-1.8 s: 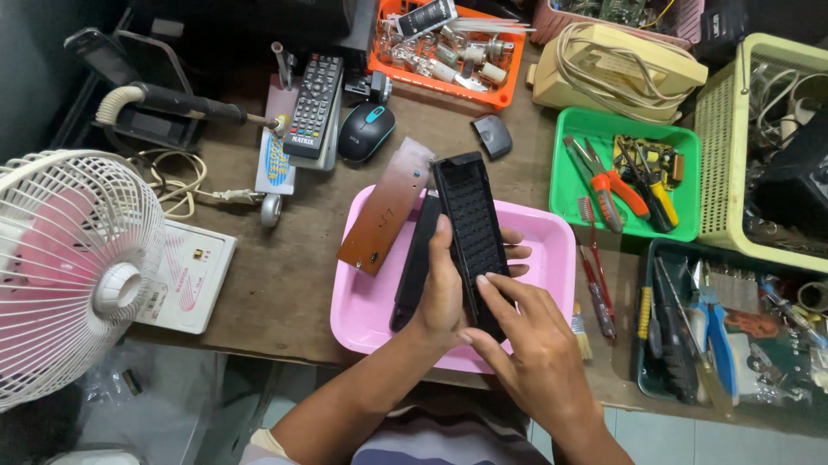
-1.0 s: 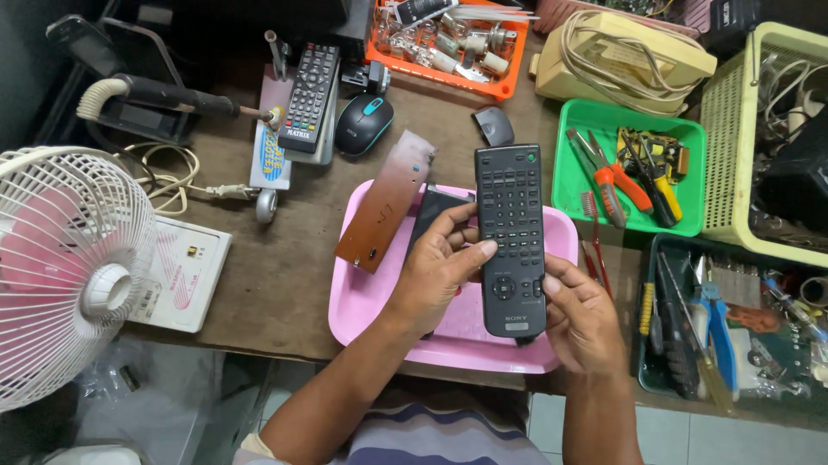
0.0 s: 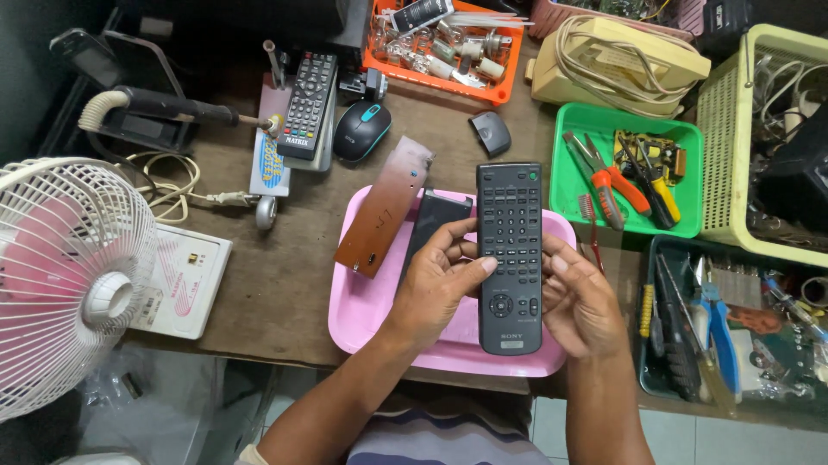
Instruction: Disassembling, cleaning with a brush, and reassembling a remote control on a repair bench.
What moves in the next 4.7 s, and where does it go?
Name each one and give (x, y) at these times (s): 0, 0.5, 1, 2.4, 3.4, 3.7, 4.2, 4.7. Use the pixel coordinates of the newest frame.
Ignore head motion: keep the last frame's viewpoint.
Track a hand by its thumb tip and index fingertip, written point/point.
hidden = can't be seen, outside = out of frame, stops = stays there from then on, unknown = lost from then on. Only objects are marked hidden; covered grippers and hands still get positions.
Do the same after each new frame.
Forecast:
black Sony remote front shell with keypad: (510, 258) (516, 276) (518, 283) (522, 287) (528, 278) (502, 281) (487, 284) (481, 278)
left hand: (493, 262)/(484, 221) (498, 278)/(493, 238) (500, 288)/(495, 248) (502, 291)/(499, 252) (505, 277)/(497, 230) (511, 269)/(519, 249) (462, 237)/(507, 238) (455, 235)/(501, 256)
right hand: (558, 266)/(535, 239) (570, 237)/(539, 207) (571, 227)/(546, 206) (562, 233)/(549, 214) (564, 228)/(564, 210) (517, 236)/(523, 209) (496, 250)/(494, 228) (510, 293)/(507, 260)

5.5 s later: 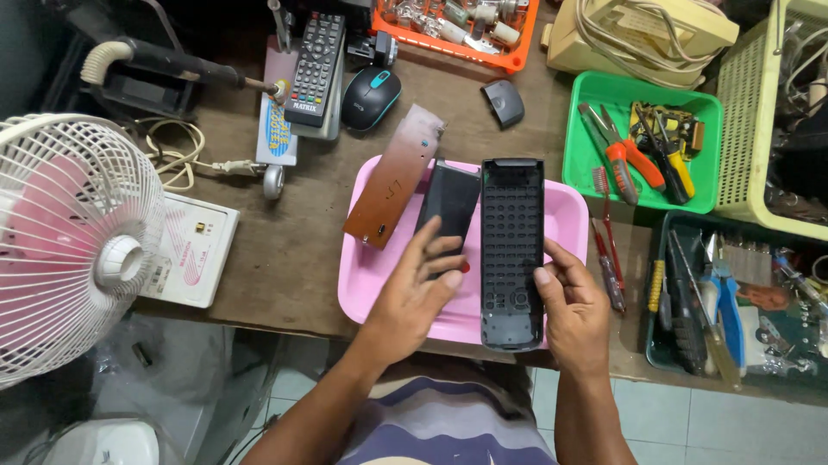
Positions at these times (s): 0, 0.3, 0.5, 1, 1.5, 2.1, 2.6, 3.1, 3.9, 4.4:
black Sony remote front shell with keypad: (511, 253) (487, 247) (472, 205) (486, 110) (482, 160) (481, 166) (482, 166) (486, 172) (491, 174) (492, 182)
wooden paintbrush with red-tipped handle: hidden hidden hidden hidden (612, 269) (531, 257) (543, 248) (534, 250) (497, 258) (505, 255)
left hand: (454, 277)/(431, 220) (479, 249)/(483, 226) (471, 216)/(470, 190) (482, 132)/(485, 96) (477, 174)/(482, 137) (474, 182)/(485, 153) (475, 184)/(488, 152) (475, 191)/(491, 163) (478, 199)/(495, 172) (481, 203)/(494, 181)
right hand: (542, 271)/(544, 239) (539, 272)/(536, 254) (623, 249)/(652, 212) (590, 271)/(592, 271) (613, 275)/(620, 274) (513, 265)/(512, 250) (510, 259)/(502, 256) (509, 262)/(501, 253) (492, 270)/(485, 259) (485, 270)/(476, 264)

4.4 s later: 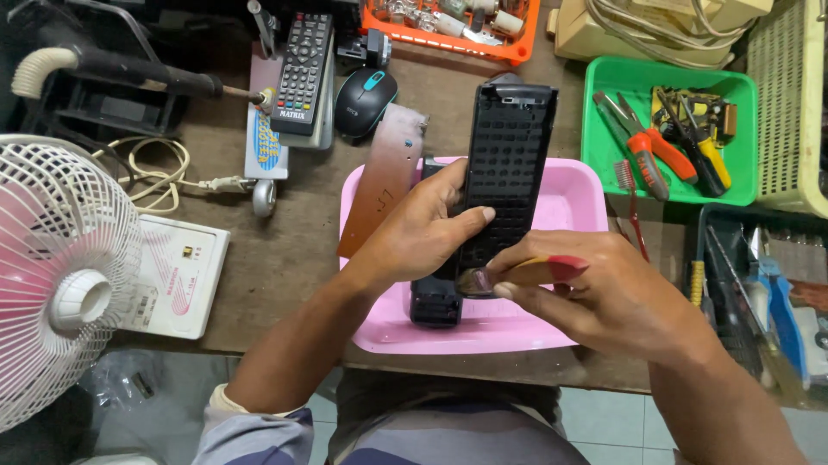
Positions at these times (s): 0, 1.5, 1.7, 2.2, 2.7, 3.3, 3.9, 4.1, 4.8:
black Sony remote front shell with keypad: (503, 187) (505, 188) (497, 185) (483, 179) (412, 122) (516, 137) (540, 132) (537, 156) (550, 202)
wooden paintbrush with red-tipped handle: (523, 273) (503, 309) (509, 290) (540, 285) (631, 264) (733, 311) outside outside (773, 122)
left hand: (492, 211)/(505, 185) (492, 214)/(510, 180) (486, 208)/(502, 178) (474, 197)/(490, 166) (417, 150)/(420, 105) (506, 160)/(521, 122) (533, 127)/(556, 91) (535, 146)/(558, 106) (543, 194)/(579, 154)
right hand: (500, 292)/(489, 283) (507, 317)/(465, 303) (519, 299)/(491, 292) (521, 302)/(513, 296) (622, 278)/(629, 269) (711, 286)/(687, 266) (804, 122)/outside (782, 128)/(820, 92) (664, 131)/(690, 96)

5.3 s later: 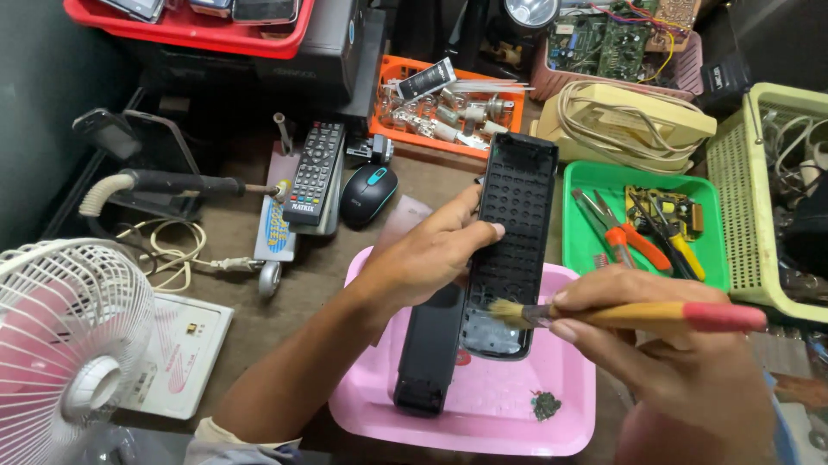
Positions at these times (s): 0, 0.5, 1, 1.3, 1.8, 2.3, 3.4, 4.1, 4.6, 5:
black Sony remote front shell with keypad: (508, 245) (498, 228) (495, 216) (490, 211) (480, 193) (479, 191) (488, 189) (495, 191) stops
wooden paintbrush with red-tipped handle: (627, 315) (586, 310) (600, 278) (562, 298) (554, 276) (558, 266) (548, 277) (548, 286) (530, 318) (556, 306)
left hand: (498, 228)/(516, 211) (489, 224)/(501, 193) (486, 233)/(497, 170) (481, 227)/(493, 166) (472, 221)/(484, 161) (467, 218)/(475, 156) (482, 221)/(491, 156) (482, 226)/(497, 170) (486, 230)/(501, 172) (487, 232)/(503, 168)
right hand: (569, 320)/(561, 295) (538, 322)/(534, 306) (536, 291)/(538, 278) (540, 307)/(533, 295) (532, 283)/(538, 281) (535, 276)/(539, 267) (520, 294)/(520, 291) (514, 301)/(526, 302) (513, 316)/(500, 307) (525, 312)/(518, 302)

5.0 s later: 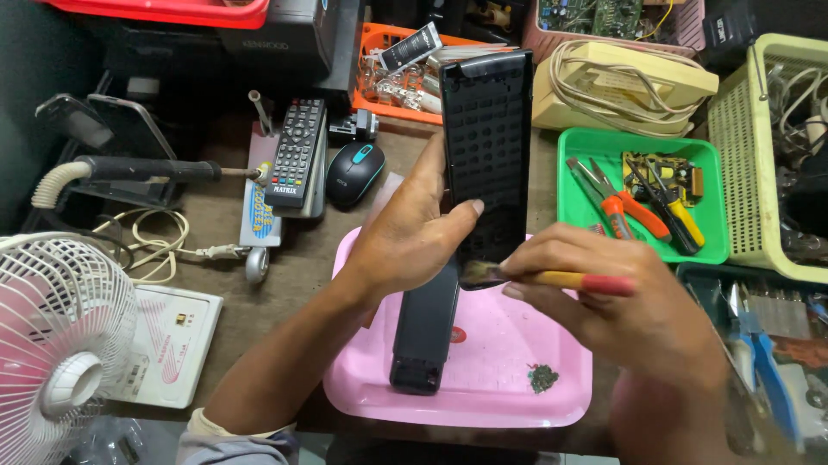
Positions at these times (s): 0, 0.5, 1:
black Sony remote front shell with keypad: (488, 165) (471, 169) (473, 178)
wooden paintbrush with red-tipped handle: (549, 279) (613, 265) (677, 243)
right hand: (517, 286)/(510, 276) (543, 277)/(545, 270) (585, 242)/(595, 222)

